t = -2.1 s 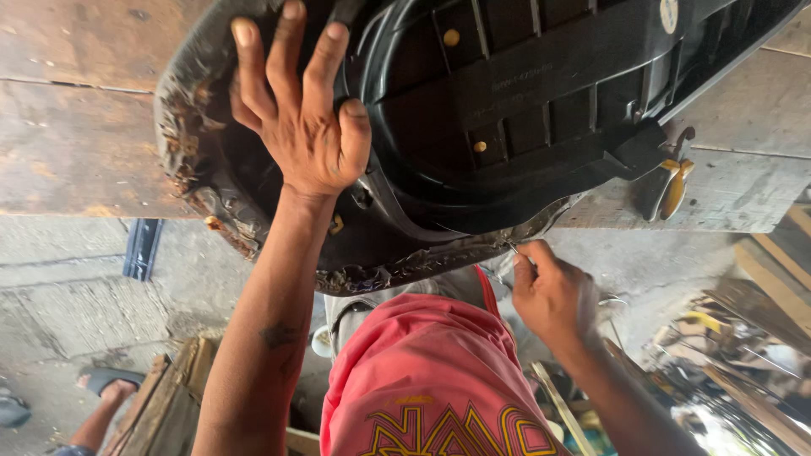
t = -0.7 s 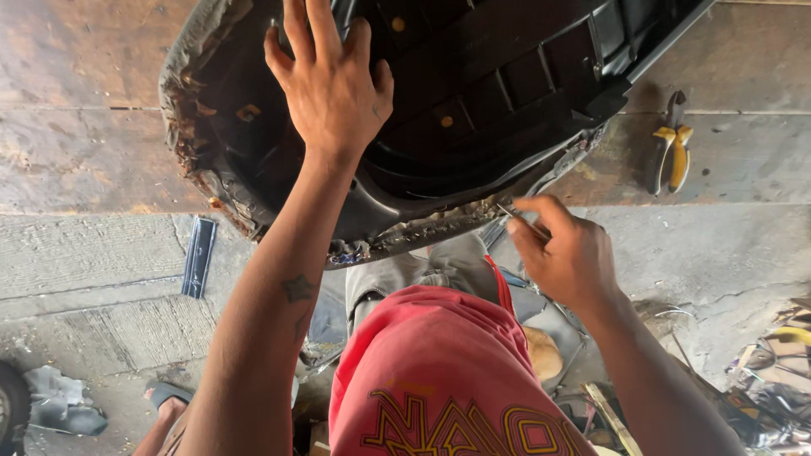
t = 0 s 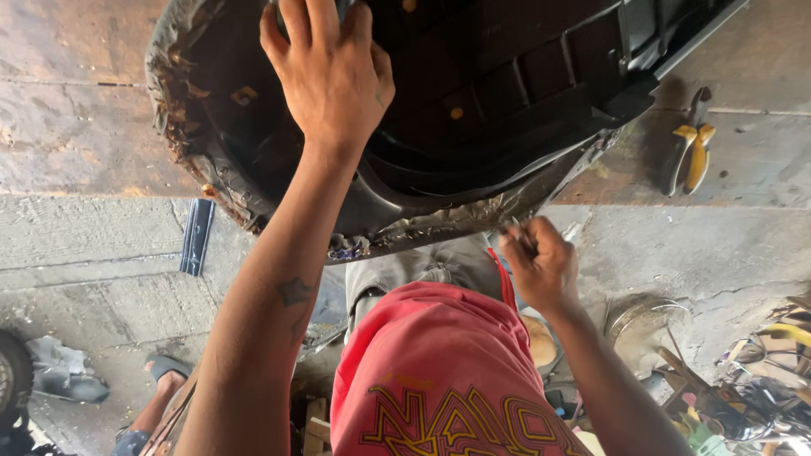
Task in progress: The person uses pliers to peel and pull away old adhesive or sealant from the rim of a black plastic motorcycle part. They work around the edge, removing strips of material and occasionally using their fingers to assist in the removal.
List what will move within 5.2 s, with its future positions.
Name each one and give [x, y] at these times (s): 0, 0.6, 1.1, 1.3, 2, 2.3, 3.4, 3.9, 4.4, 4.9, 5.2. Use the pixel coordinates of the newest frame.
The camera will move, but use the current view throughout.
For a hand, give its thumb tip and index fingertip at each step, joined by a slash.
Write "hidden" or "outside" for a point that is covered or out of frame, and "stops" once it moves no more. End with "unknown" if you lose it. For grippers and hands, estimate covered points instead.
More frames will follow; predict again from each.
black plastic motorcycle seat: [437, 89] [437, 96] [453, 117] [461, 112] [450, 109] [454, 108] [460, 106] [466, 99] [467, 93] stops
yellow-handled pliers: [692, 139] [692, 139] [696, 159] [721, 165] [534, 292] [541, 283] [503, 321] [412, 344] [413, 322] [390, 333] [395, 335]
thin metal prying tool: [520, 236] [658, 198] [631, 161] stops
left hand: [352, 51]/[349, 16] [360, 86]/[355, 56] [479, 286]/[476, 240] [478, 290]/[489, 246] [466, 279]/[496, 243] [465, 275]/[499, 244] [456, 293]/[485, 256] [372, 264]/[351, 224] [382, 271]/[351, 219] stops
right hand: [506, 234]/[518, 246] [622, 201]/[652, 175] [653, 162]/[716, 129] [705, 147]/[721, 136] [609, 239]/[583, 211] [620, 249]/[598, 210] [591, 268]/[578, 228] [545, 277]/[532, 243] [517, 282]/[522, 276] [515, 288]/[519, 263] [515, 293]/[521, 260]

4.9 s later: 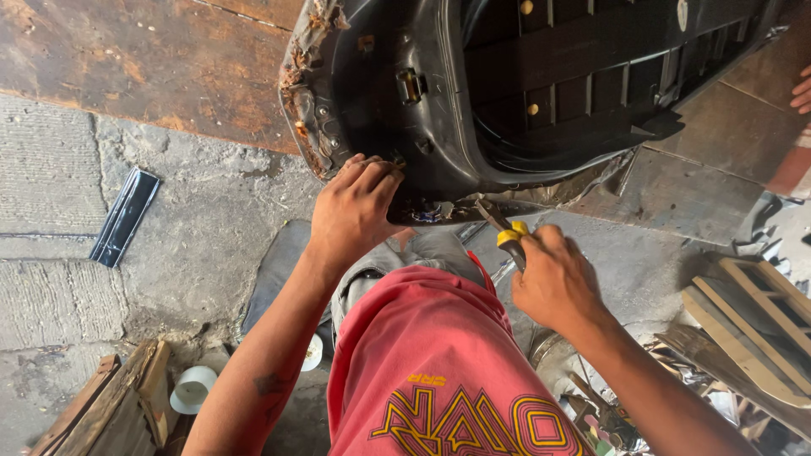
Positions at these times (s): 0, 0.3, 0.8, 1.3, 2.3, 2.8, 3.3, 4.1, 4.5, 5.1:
yellow-handled pliers: [512, 236] [528, 230] [509, 230] [504, 226] [496, 240] [518, 222] [514, 225] [500, 230] [509, 219] [509, 211]
left hand: [407, 233]/[400, 171] [406, 232]/[401, 173] [407, 226]/[402, 169] [406, 230]/[398, 171] [407, 231]/[402, 174] [408, 228]/[405, 174] [413, 227]/[409, 173] [416, 228]/[409, 173] [418, 229]/[415, 176] [418, 220]/[413, 175]
right hand: [523, 270]/[526, 250] [524, 273]/[531, 245] [508, 262]/[507, 263] [522, 266]/[517, 231] [500, 276]/[508, 260] [537, 259]/[534, 227] [530, 261]/[529, 230] [507, 265]/[505, 255] [535, 251]/[520, 219] [535, 225]/[523, 208]

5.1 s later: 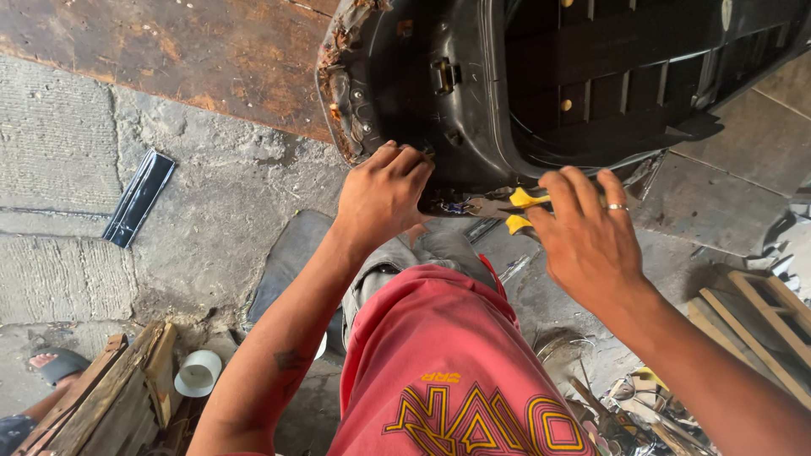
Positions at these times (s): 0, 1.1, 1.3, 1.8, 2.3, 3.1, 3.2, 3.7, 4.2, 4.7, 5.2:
yellow-handled pliers: [521, 212] [519, 197] [519, 196] [505, 196] [512, 231] [486, 232] [486, 235] [519, 206] [511, 237] [510, 216] [503, 225]
left hand: [427, 212]/[426, 166] [419, 184]/[427, 162] [419, 183]/[428, 161] [425, 214]/[425, 166] [430, 213]/[427, 161] [430, 207]/[426, 166] [427, 206]/[427, 159] [430, 209]/[431, 165] [436, 207]/[432, 167] [434, 207]/[433, 165] [434, 196]/[434, 169]
right hand: [546, 228]/[536, 210] [550, 217]/[533, 201] [551, 213]/[530, 201] [527, 203]/[536, 199] [523, 265]/[520, 233] [496, 263]/[503, 245] [487, 260]/[499, 262] [541, 240]/[533, 207] [514, 261]/[513, 246] [532, 252]/[529, 236] [503, 248]/[504, 229]

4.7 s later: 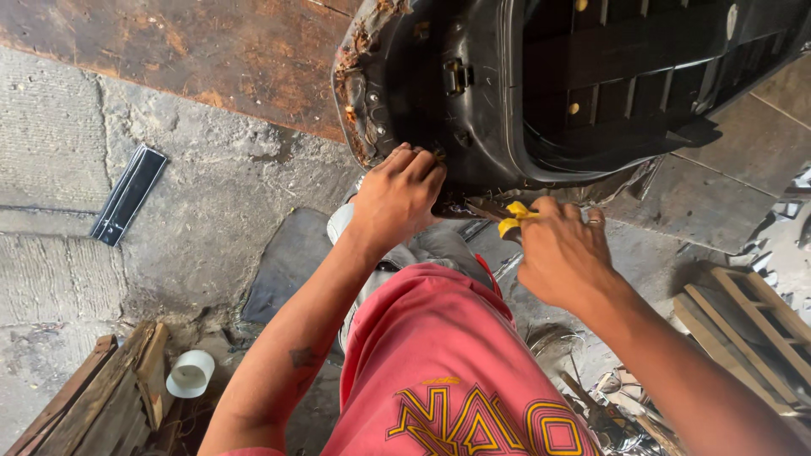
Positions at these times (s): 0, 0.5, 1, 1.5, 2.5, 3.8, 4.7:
yellow-handled pliers: [514, 219] [509, 229] [499, 221] [511, 204] [518, 209] [573, 243] [533, 199]
left hand: [440, 209]/[441, 167] [441, 198]/[441, 172] [438, 196]/[441, 166] [440, 193]/[444, 161] [417, 202]/[407, 146] [417, 198]/[407, 141] [413, 194]/[402, 138]
right hand: [536, 256]/[533, 240] [508, 252]/[509, 233] [518, 251]/[521, 234] [523, 243]/[522, 212] [514, 233]/[514, 218] [567, 274]/[556, 244] [556, 233]/[566, 199]

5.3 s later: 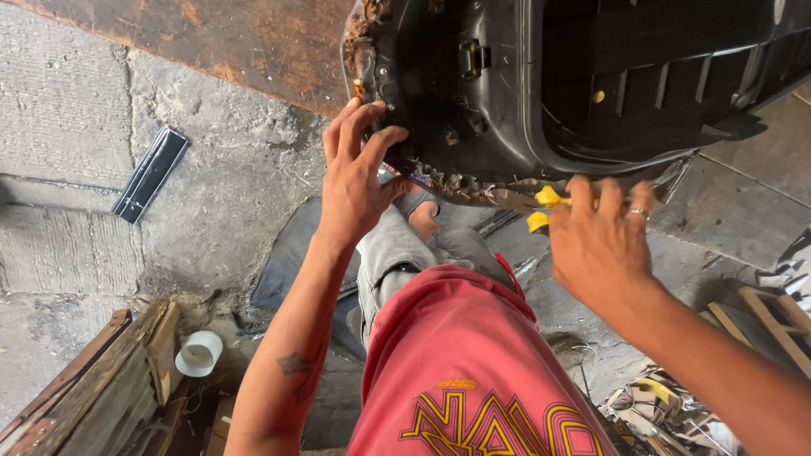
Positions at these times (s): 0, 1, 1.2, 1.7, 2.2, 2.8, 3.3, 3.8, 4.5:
black plastic motorcycle seat: [589, 76] [578, 66] [580, 72] [584, 79] [582, 82] [586, 82] [585, 85] [588, 82] [568, 91]
yellow-handled pliers: [545, 209] [545, 228] [597, 203] [559, 211] [517, 224] [522, 227] [509, 235] [499, 246] [562, 245]
scrap of old seat cover: hidden [525, 182] [558, 169] [527, 189] stops
left hand: [417, 190]/[402, 136] [419, 200]/[392, 147] [416, 199]/[393, 149] [420, 201]/[396, 149] [421, 206]/[397, 151] [420, 200]/[398, 150] [421, 200]/[397, 149] [421, 202]/[399, 149] [457, 227]/[464, 201]
right hand: [563, 242]/[571, 216] [542, 255]/[530, 256] [592, 251]/[602, 218] [576, 251]/[578, 222] [539, 259]/[538, 226] [524, 268]/[526, 247] [517, 272]/[524, 244] [493, 269]/[490, 279] [550, 275]/[540, 252]

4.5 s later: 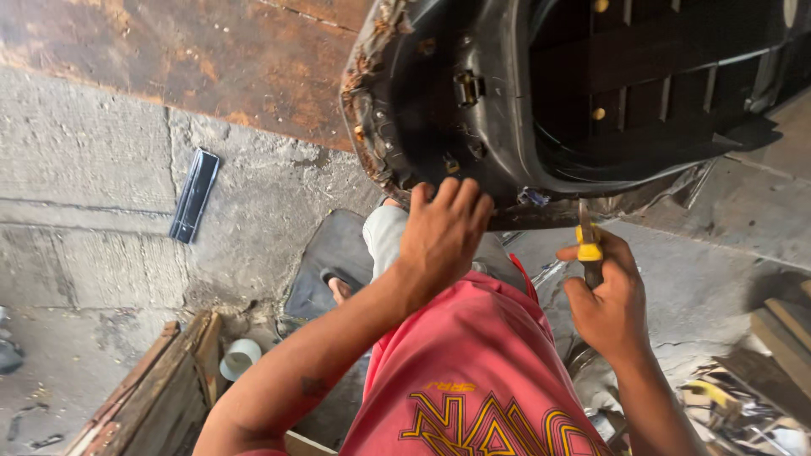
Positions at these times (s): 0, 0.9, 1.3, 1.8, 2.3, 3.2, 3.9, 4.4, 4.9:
black plastic motorcycle seat: [589, 89] [600, 97] [595, 99] [596, 92] [619, 80] [616, 76] [628, 52] [613, 74] [616, 101]
yellow-handled pliers: [589, 247] [581, 282] [584, 283] [670, 244] [726, 195] [721, 201] stops
thin metal prying tool: [699, 185] [699, 185] [699, 185] [699, 185] [665, 198] [592, 226] [555, 218] [545, 222] [541, 234]
left hand: [479, 230]/[484, 204] [500, 233]/[504, 200] [499, 228]/[503, 205] [452, 223]/[470, 169] [492, 228]/[495, 191] [474, 54]/outside [472, 23]/outside [470, 9]/outside [478, 10]/outside
right hand: [578, 278]/[567, 255] [568, 306]/[564, 294] [569, 309]/[570, 291] [643, 263]/[649, 256] [665, 196]/[698, 184] [581, 241]/[580, 225] [556, 243]/[562, 240] [542, 226]/[547, 223] [529, 237]/[531, 235]

